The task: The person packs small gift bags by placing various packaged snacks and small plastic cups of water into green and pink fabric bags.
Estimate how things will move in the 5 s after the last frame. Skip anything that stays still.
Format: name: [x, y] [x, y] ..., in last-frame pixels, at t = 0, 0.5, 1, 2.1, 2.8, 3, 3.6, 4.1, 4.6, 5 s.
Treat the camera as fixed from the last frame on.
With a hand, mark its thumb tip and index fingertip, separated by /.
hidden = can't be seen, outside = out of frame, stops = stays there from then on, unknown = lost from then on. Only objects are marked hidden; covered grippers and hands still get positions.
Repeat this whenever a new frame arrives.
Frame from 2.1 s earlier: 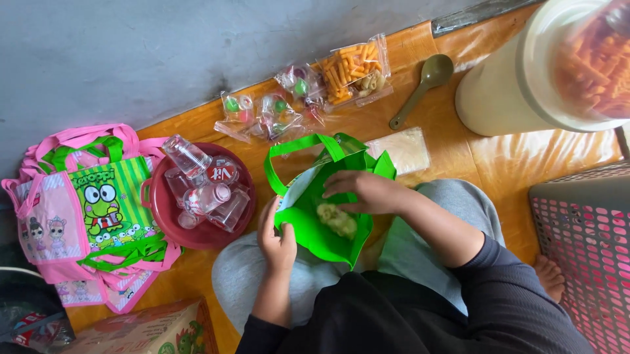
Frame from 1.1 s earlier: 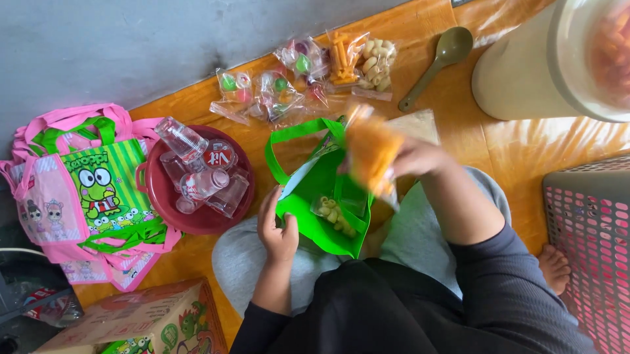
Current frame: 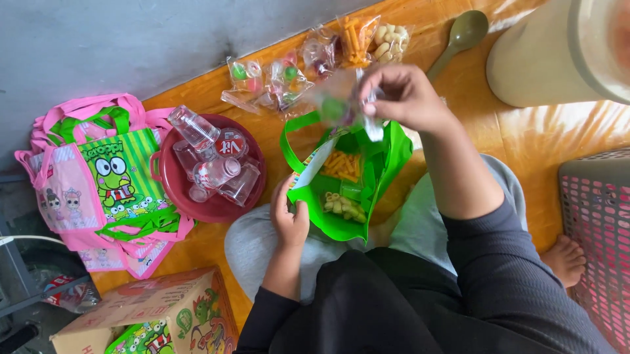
green Keroppi fabric bag: [345, 179] [355, 179] [376, 203] [387, 198] [293, 257] [141, 348] outside outside [117, 351] [117, 351]
clear packet of jelly cups: [343, 103] [353, 188] hidden hidden hidden hidden hidden hidden hidden hidden
left hand: [297, 201]/[292, 176] [298, 206]/[294, 188] [336, 215]/[334, 207] [383, 206]/[386, 198] [241, 272]/[244, 277] outside outside [180, 298]/[180, 293] [93, 225]/[59, 221] [78, 229]/[78, 224]
right hand: [353, 121]/[352, 102] [407, 182]/[404, 185] [394, 219]/[386, 210] [397, 210]/[401, 208] [439, 183]/[438, 181] [425, 183]/[421, 180] [403, 184]/[399, 183] [398, 176]/[396, 173] [384, 175]/[384, 170] [382, 183]/[379, 182]

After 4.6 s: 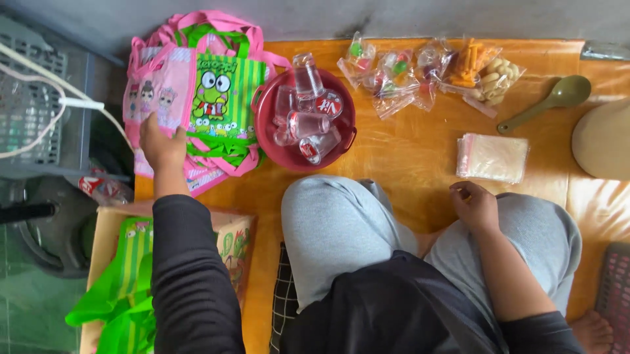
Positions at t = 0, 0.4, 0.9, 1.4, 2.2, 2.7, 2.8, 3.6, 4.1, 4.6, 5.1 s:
pink doll-print fabric bag: [159, 96] [154, 96] [435, 165] [439, 219] [444, 229] [443, 237] [441, 236] [422, 167] [388, 174] [431, 160] [420, 158]
clear packet of jelly cups: [433, 56] [433, 56] [433, 56] [433, 56] [433, 56] [433, 56] [433, 56] [433, 56] [433, 56] [433, 56] [427, 82]
left hand: [180, 130]/[155, 114] [158, 131]/[161, 127] [403, 226]/[408, 228] [472, 280]/[458, 233] [471, 261]/[461, 226] [450, 252]/[452, 226] [443, 246]/[448, 226] [399, 179]/[402, 174] [344, 155]/[345, 147] [375, 151]/[382, 149] [383, 167]/[386, 136]
right hand: [452, 191]/[452, 187] [451, 196]/[445, 196] [508, 182]/[456, 176] [443, 238]/[420, 237] [472, 223]/[463, 199] [453, 225]/[456, 232] [453, 224]/[455, 232] [460, 217]/[465, 217] [409, 180]/[404, 159] [448, 84]/[437, 75] [430, 84]/[449, 72]

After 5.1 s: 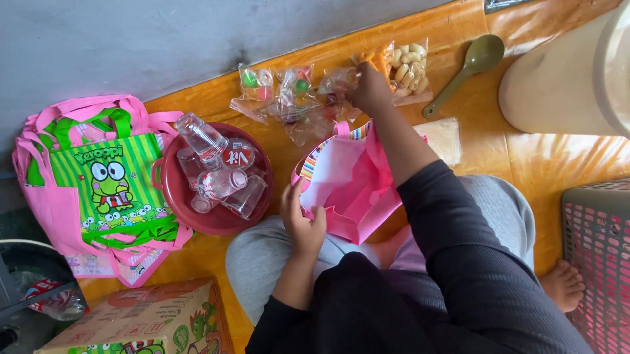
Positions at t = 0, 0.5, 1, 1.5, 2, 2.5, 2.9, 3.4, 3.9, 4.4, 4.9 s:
pink doll-print fabric bag: [346, 185] [362, 192] [356, 196] [355, 189] [355, 191] [353, 191] [355, 199] [363, 175] [372, 163] [371, 193] [364, 190]
clear packet of jelly cups: [340, 87] [412, 165] [331, 191] [331, 191] [331, 191] [331, 191] hidden hidden hidden hidden hidden
packet of pale puffed snacks: [409, 69] [409, 69] [413, 65] [442, 72] [352, 173] stops
packet of orange snack sticks: [378, 63] [378, 63] [378, 63] [378, 63] [378, 63] [373, 77] [352, 199] [349, 201] stops
plastic cup of water: [201, 136] [201, 136] [201, 136] [201, 136] [201, 136] [201, 136] [201, 136] [201, 136] [205, 131] [357, 189] [377, 186]
left hand: [312, 208]/[301, 180] [328, 220]/[329, 185] [320, 220]/[323, 189] [323, 212]/[316, 179] [313, 214]/[312, 185] [320, 204]/[312, 178] [317, 209]/[314, 181] [318, 197]/[312, 179] [314, 188]/[318, 178] [327, 202]/[332, 183] [302, 208]/[301, 194]
right hand: [340, 91]/[357, 72] [425, 178]/[414, 144] [426, 63]/[453, 50] [436, 109]/[448, 80] [388, 91]/[388, 58] [370, 104]/[383, 77] [387, 184]/[374, 161] [232, 188]/[226, 164] [198, 165]/[196, 143] [372, 208]/[376, 207] [378, 234]/[374, 195]

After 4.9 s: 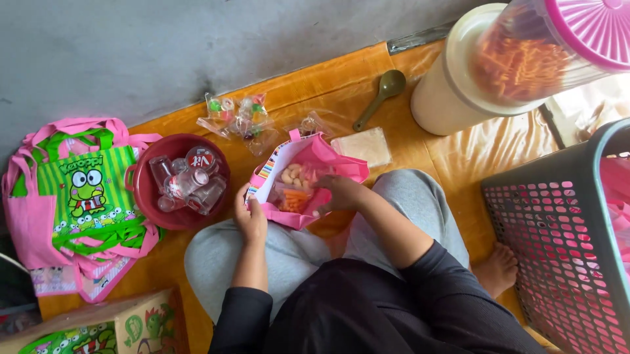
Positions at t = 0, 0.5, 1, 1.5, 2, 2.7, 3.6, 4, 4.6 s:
pink doll-print fabric bag: [303, 179] [314, 202] [323, 197] [331, 197] [332, 202] [102, 325] outside outside outside
left hand: [252, 197]/[250, 185] [263, 202]/[265, 191] [299, 178]/[293, 152] [326, 205]/[330, 200] [341, 224]/[338, 209] outside outside outside outside
right hand: [318, 216]/[314, 186] [343, 242]/[337, 233] [352, 217]/[340, 217] [340, 208]/[339, 198] [340, 209]/[343, 205] [379, 172]/[374, 175] [359, 177]/[358, 179] [357, 181]/[358, 183] [336, 209]/[339, 175]

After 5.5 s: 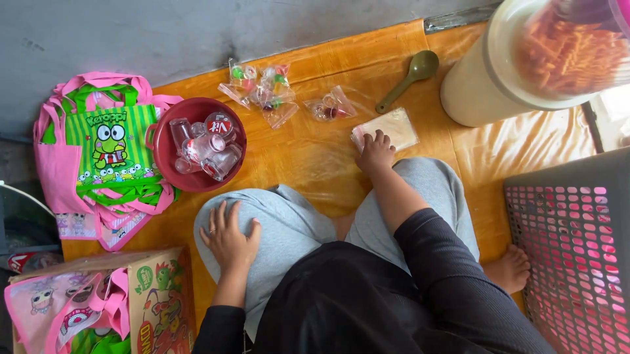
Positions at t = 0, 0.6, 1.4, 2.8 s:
left hand: [255, 223]/[239, 203] [253, 212]/[242, 194] [253, 207]/[243, 192] [284, 208]/[276, 197]
right hand: [358, 156]/[367, 138] [281, 122]/[291, 88] [259, 120]/[254, 99] [501, 244]/[493, 252]

